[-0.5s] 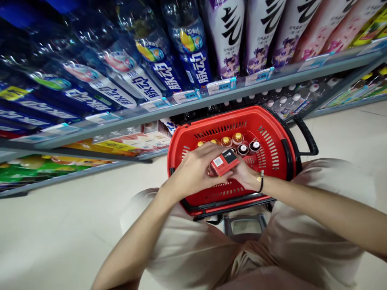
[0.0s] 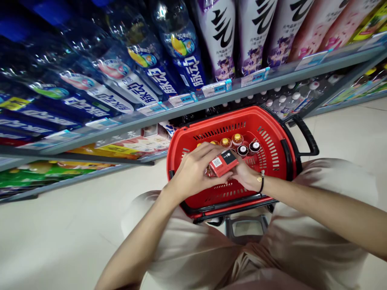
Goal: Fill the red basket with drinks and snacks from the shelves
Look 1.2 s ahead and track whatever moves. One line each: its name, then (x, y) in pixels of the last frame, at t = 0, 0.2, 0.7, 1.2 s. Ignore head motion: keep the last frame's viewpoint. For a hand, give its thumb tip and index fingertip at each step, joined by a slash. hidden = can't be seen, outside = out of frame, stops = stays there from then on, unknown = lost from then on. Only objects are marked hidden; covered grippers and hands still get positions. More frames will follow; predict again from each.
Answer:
small yellow coconut drink carton: (224, 163) (223, 164) (223, 167) (196, 150)
left hand: (227, 174)/(230, 153) (227, 175)/(231, 154) (226, 176)/(233, 156) (193, 134)/(191, 137)
right hand: (221, 149)/(215, 160) (220, 151)/(215, 158) (217, 152)/(214, 157) (210, 156)/(211, 167)

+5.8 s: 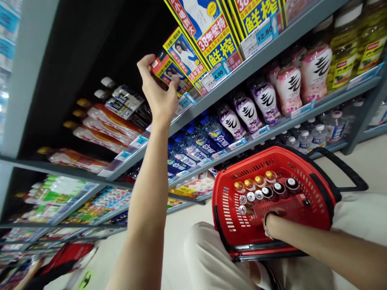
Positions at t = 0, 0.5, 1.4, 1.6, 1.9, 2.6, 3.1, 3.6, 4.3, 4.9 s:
small yellow coconut drink carton: (170, 109) (196, 152) (252, 195) (252, 194) (235, 179) (232, 183) (230, 186) (241, 180) (243, 187) (246, 192)

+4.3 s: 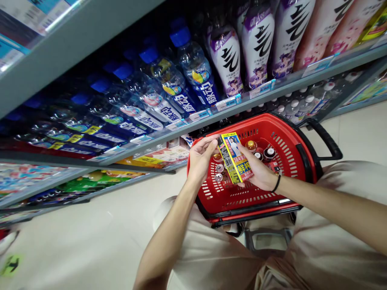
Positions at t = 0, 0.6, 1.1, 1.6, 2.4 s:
small yellow coconut drink carton: (235, 159) (240, 166) (228, 164) (227, 161) (234, 162)
left hand: (219, 141)/(219, 137) (224, 145)/(228, 145) (217, 139)/(217, 148) (219, 138)/(225, 143) (248, 170)/(240, 142)
right hand: (234, 144)/(223, 156) (235, 147)/(221, 179) (231, 154)/(215, 173) (229, 153)/(218, 183) (234, 154)/(225, 157)

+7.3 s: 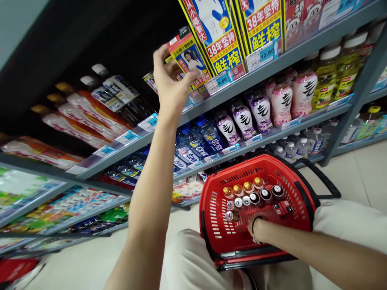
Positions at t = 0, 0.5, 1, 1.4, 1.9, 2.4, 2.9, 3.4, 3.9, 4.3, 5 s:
small yellow coconut drink carton: (189, 60) (209, 166) (227, 187) (226, 184) (224, 184) (243, 192) (226, 180) (219, 180) (219, 183) (220, 187) (222, 186)
left hand: (195, 68)/(174, 44) (206, 156)/(206, 156) (219, 176)/(217, 170) (215, 173)/(218, 172) (214, 178)/(217, 168) (234, 200)/(234, 187) (214, 174)/(216, 167) (208, 169)/(216, 166) (203, 169)/(214, 167) (205, 170)/(215, 168) (210, 171)/(216, 168)

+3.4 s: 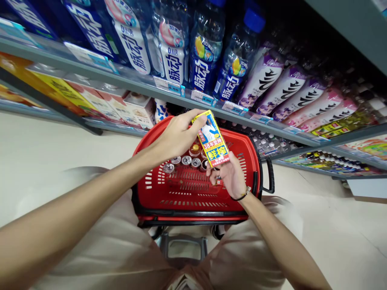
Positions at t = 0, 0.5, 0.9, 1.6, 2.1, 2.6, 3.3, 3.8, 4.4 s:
small yellow coconut drink carton: (211, 139) (208, 143) (205, 147) (206, 148) (211, 142) (213, 145) (224, 148) (223, 149) (221, 149)
left hand: (207, 115)/(211, 117) (207, 110)/(211, 118) (208, 113)/(212, 120) (212, 120)/(212, 121) (212, 127)/(214, 119) (217, 132)/(216, 122) (218, 134)/(217, 120) (219, 134)/(216, 119) (213, 133)/(214, 125)
right hand: (229, 151)/(211, 158) (207, 167)/(215, 149) (202, 170)/(215, 147) (204, 169)/(214, 149) (210, 163)/(214, 155) (225, 153)/(215, 156) (233, 146)/(219, 162) (232, 146)/(216, 164) (229, 148)/(213, 150)

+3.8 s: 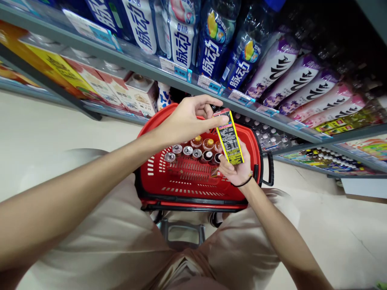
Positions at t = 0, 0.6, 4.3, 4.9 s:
right hand: (237, 136)/(221, 152) (236, 137)/(218, 139) (230, 166)/(225, 162) (249, 135)/(233, 139)

